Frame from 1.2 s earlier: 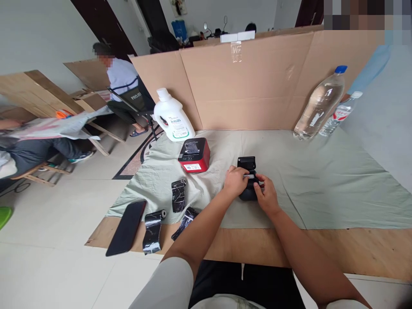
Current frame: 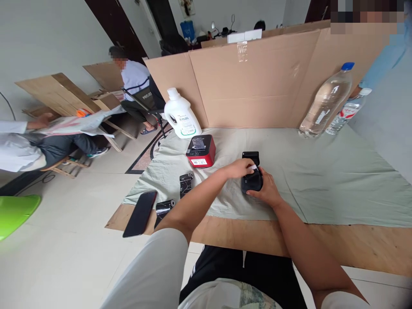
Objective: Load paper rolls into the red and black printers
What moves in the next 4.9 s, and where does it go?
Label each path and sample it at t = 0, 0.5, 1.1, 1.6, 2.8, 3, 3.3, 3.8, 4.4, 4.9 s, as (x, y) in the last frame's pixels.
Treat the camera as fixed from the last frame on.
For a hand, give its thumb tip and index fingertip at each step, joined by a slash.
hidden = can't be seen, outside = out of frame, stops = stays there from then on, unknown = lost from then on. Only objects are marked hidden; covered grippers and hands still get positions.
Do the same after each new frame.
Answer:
paper roll with short black tail: (252, 170) (179, 211) stops
black marbled paper roll: (186, 184) (186, 184) (186, 186) (245, 189) (253, 179) (253, 178) (253, 178) hidden hidden hidden
left hand: (253, 172)/(254, 170) (184, 211)/(184, 207) (185, 181)/(191, 174) (243, 180)/(249, 174) (253, 173)/(253, 170) (250, 159)/(250, 157) (244, 160)/(248, 155) (245, 178)/(249, 170) (244, 178)/(249, 172) (227, 169)/(235, 169)
right hand: (246, 192)/(258, 167) (246, 191)/(257, 168) (246, 190)/(257, 168) (248, 185)/(259, 166) (264, 182)/(255, 180) (266, 181)/(256, 181) (266, 180)/(258, 182) (266, 180)/(260, 170) (266, 181)/(259, 176) (242, 185)/(258, 168)

